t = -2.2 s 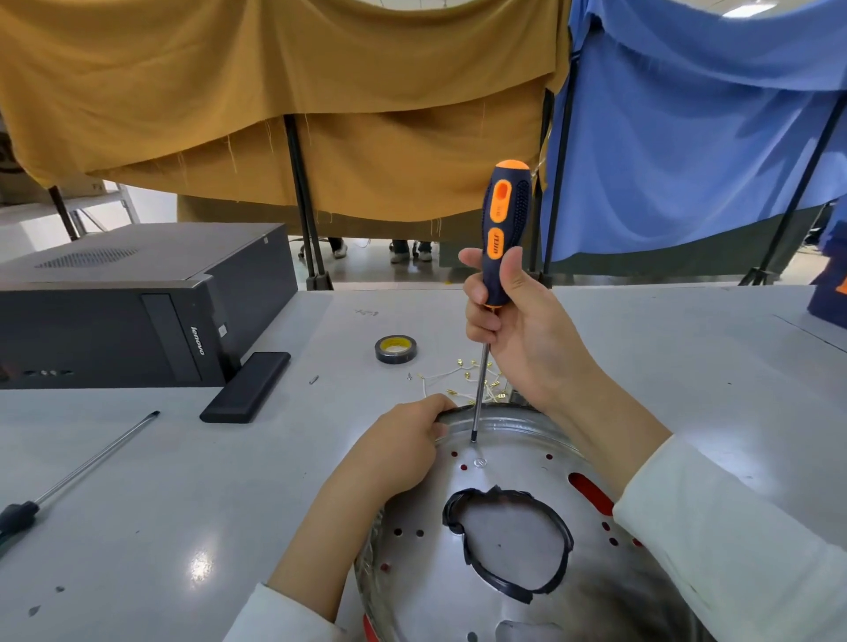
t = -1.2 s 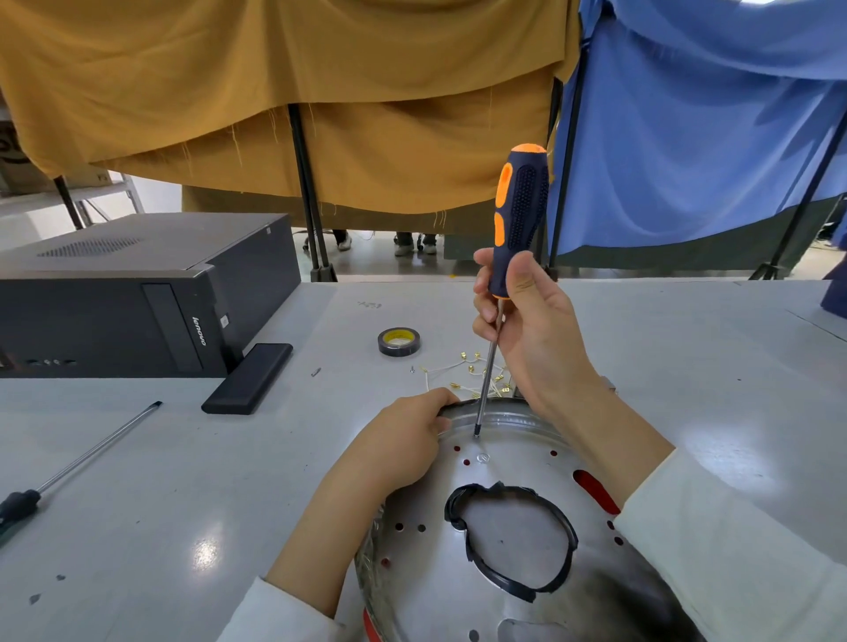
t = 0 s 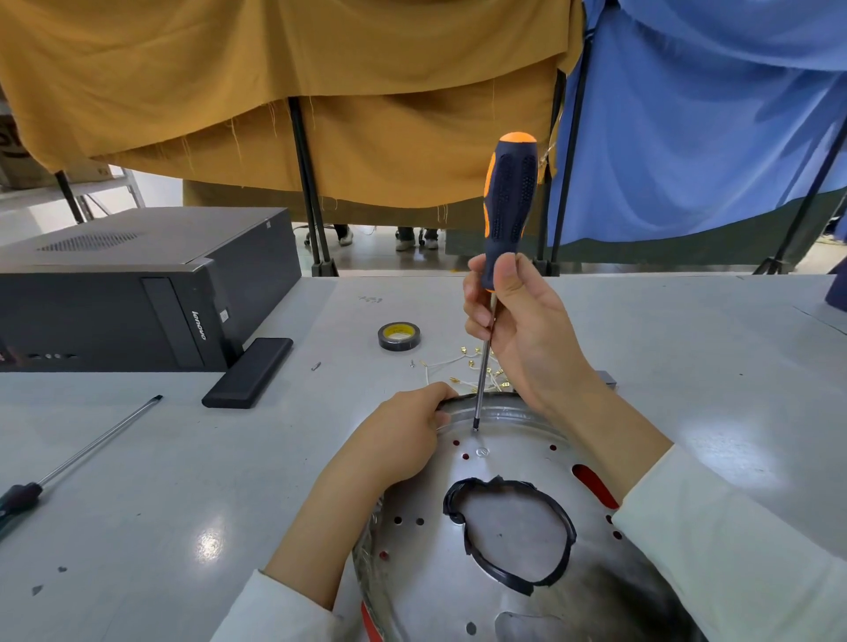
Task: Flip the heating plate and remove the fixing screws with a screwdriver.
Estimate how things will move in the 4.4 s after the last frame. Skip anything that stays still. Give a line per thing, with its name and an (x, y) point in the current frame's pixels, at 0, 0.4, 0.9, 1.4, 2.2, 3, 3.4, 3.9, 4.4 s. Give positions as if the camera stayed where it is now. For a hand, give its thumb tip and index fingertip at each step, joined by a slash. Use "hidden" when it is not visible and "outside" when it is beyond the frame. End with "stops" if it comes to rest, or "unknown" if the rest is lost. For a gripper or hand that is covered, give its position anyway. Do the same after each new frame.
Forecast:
navy and orange screwdriver: (496, 266) (501, 266) (509, 262) (508, 261) (508, 259) (508, 260) (503, 260) (507, 258) (528, 238)
left hand: (438, 403)/(459, 398) (439, 403)/(459, 394) (436, 404)/(458, 395) (435, 405)/(459, 394) (438, 405)/(460, 395) (436, 404)/(460, 395) (436, 403)/(458, 393) (473, 418)/(476, 403) (471, 427)/(473, 423)
right hand: (498, 257)/(467, 266) (506, 250)/(493, 264) (511, 242)/(491, 265) (504, 254)/(502, 265) (503, 254)/(502, 263) (498, 258)/(489, 258) (488, 266)/(479, 263) (503, 266)/(475, 258) (511, 243)/(493, 247)

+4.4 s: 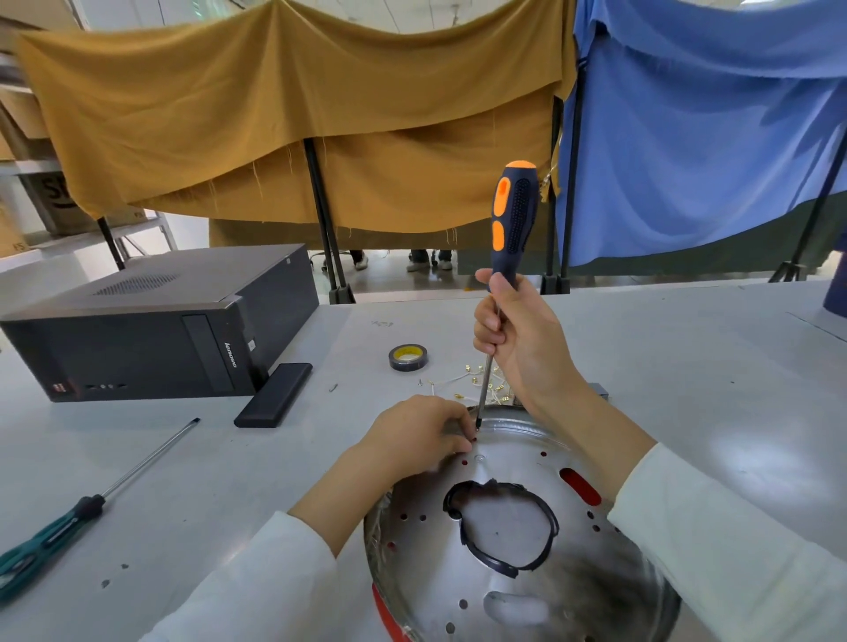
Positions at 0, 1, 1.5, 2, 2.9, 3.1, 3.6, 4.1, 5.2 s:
navy and orange screwdriver: (503, 273) (569, 318) (558, 362) (518, 441) (519, 450) (519, 449) (515, 431) (549, 424) (554, 430)
round metal heating plate with red base: (515, 537) (515, 537) (515, 537) (515, 537) (515, 537) (515, 537) (514, 544) (500, 546) (490, 553)
small screw: (475, 430) (406, 399) (395, 437) (397, 419) (420, 383) stops
left hand: (469, 437)/(471, 433) (407, 404)/(416, 399) (389, 435)/(394, 437) (394, 418)/(396, 413) (394, 379)/(405, 381) (403, 377)/(409, 375) (458, 386)/(458, 392) (402, 442)/(425, 427) (412, 442)/(426, 424)
right hand: (489, 277)/(475, 281) (518, 323)/(512, 333) (516, 374)/(516, 375) (516, 442)/(488, 444) (507, 453)/(488, 446) (507, 452)/(488, 445) (504, 453)/(485, 437) (530, 429)/(515, 422) (554, 441)/(539, 432)

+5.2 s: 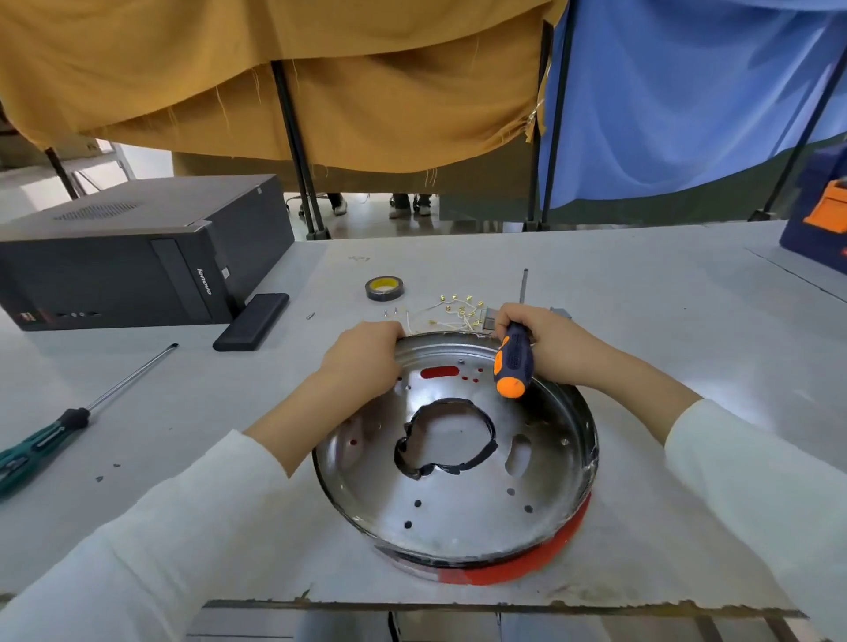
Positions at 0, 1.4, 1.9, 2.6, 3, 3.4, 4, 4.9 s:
navy and orange screwdriver: (516, 342) (520, 217) (506, 238) (473, 220) (447, 214) (463, 213) (447, 211) (455, 219)
round metal heating plate with red base: (454, 447) (474, 448) stops
left hand: (385, 356)/(399, 342) (434, 352)/(423, 349) (422, 346)/(421, 349) (424, 346)/(421, 348) (424, 346)/(420, 346) (424, 347)/(419, 348) (425, 346)/(421, 345) (432, 349)/(421, 344)
right hand: (516, 352)/(501, 342) (483, 209)/(506, 260) (468, 231)/(489, 280) (443, 213)/(460, 257) (414, 212)/(443, 241) (423, 209)/(442, 217) (398, 206)/(425, 229) (440, 190)/(438, 189)

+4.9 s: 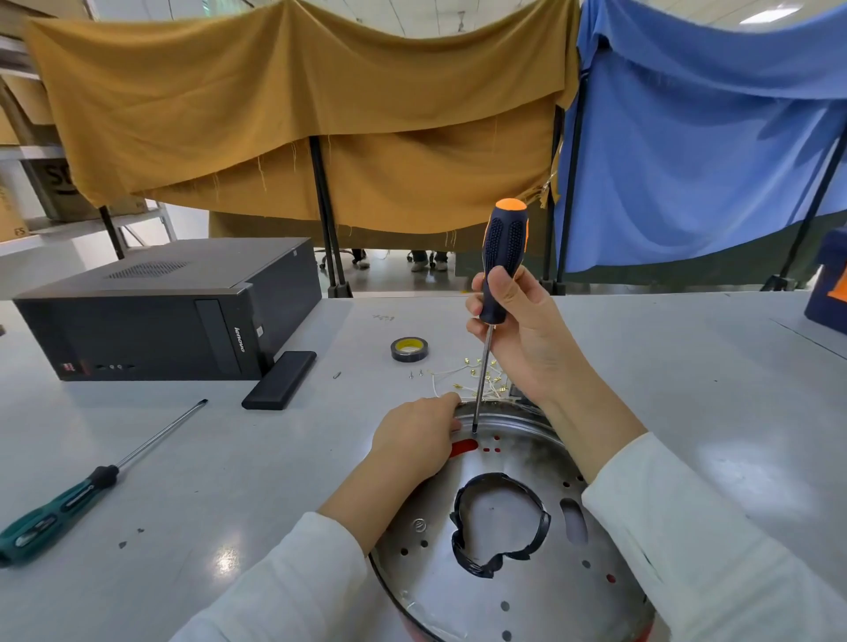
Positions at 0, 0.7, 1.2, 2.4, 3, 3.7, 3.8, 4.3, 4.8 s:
right hand: (484, 275)/(478, 270) (511, 279)/(472, 290) (471, 311)/(478, 305) (490, 291)/(457, 301) (499, 288)/(458, 296) (495, 290)/(462, 299) (504, 286)/(458, 293) (508, 281)/(483, 282) (499, 286)/(496, 287)

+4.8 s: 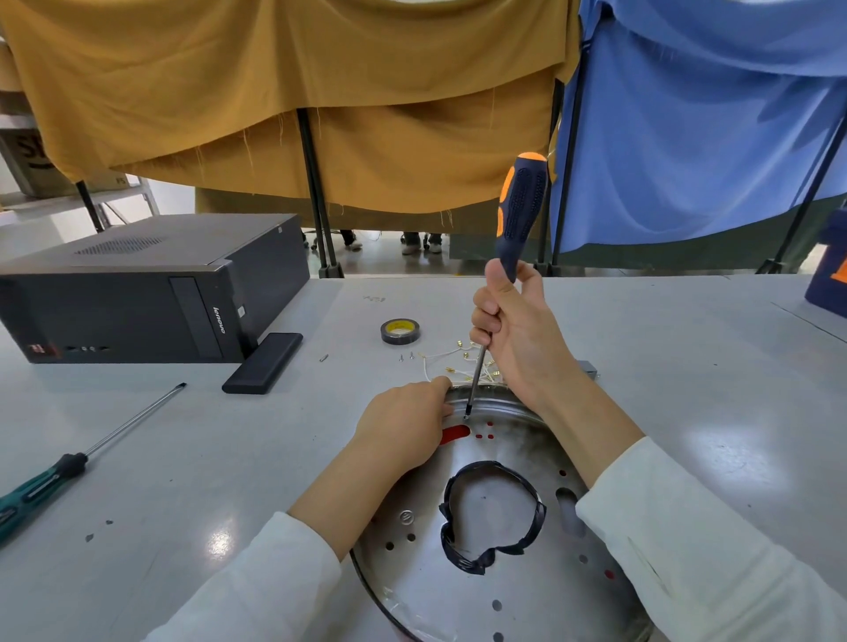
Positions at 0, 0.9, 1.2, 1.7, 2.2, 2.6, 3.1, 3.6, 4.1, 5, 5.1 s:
navy and orange screwdriver: (506, 269) (499, 265) (509, 264) (541, 264) (576, 271) (605, 274) (523, 392) (519, 390) (516, 396) stops
small screw: (467, 418) (467, 419) (466, 416) (463, 411) (465, 410) hidden hidden hidden (398, 367) stops
left hand: (458, 404)/(436, 403) (450, 399)/(440, 395) (448, 400)/(459, 391) (471, 408)/(464, 405) (465, 406)/(465, 403) (462, 404)/(464, 402) (460, 409)/(456, 393) (453, 380)/(456, 380) (399, 371)/(395, 364) (404, 357)/(406, 359) (402, 359)/(405, 362)
right hand: (495, 262)/(492, 264) (490, 268)/(484, 274) (515, 265)/(483, 264) (518, 252)/(511, 274) (546, 262)/(526, 301) (555, 285)/(551, 303) (527, 414)/(491, 391) (522, 394)/(511, 382) (524, 406)/(509, 386) stops

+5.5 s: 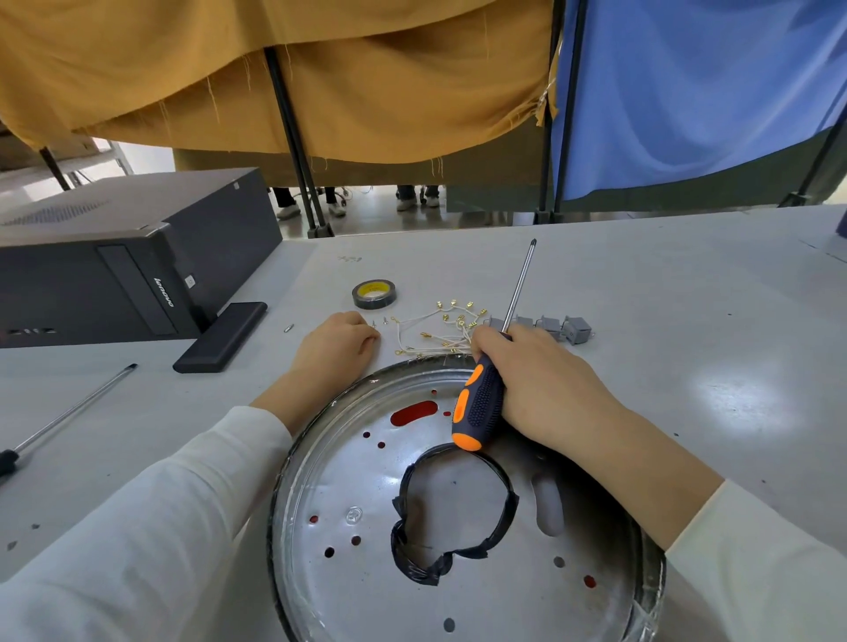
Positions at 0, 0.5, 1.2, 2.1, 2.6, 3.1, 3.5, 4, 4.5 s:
navy and orange screwdriver: (491, 367) (489, 361) (542, 370) (510, 375) (514, 323) (520, 172) (490, 236) (498, 245) (492, 240)
round metal heating plate with red base: (462, 519) (462, 516) (458, 501) (480, 510) (479, 506) (478, 497) stops
left hand: (372, 334)/(377, 334) (419, 318)/(428, 314) (347, 408)/(358, 364) (355, 400)/(365, 386) (410, 374)/(412, 369) stops
right hand: (502, 378)/(480, 357) (499, 374)/(476, 353) (542, 386)/(524, 376) (511, 384)/(494, 378) (501, 347)/(480, 313) (458, 169)/(509, 201) (439, 229)/(467, 247) (452, 229)/(477, 253) (447, 228)/(471, 249)

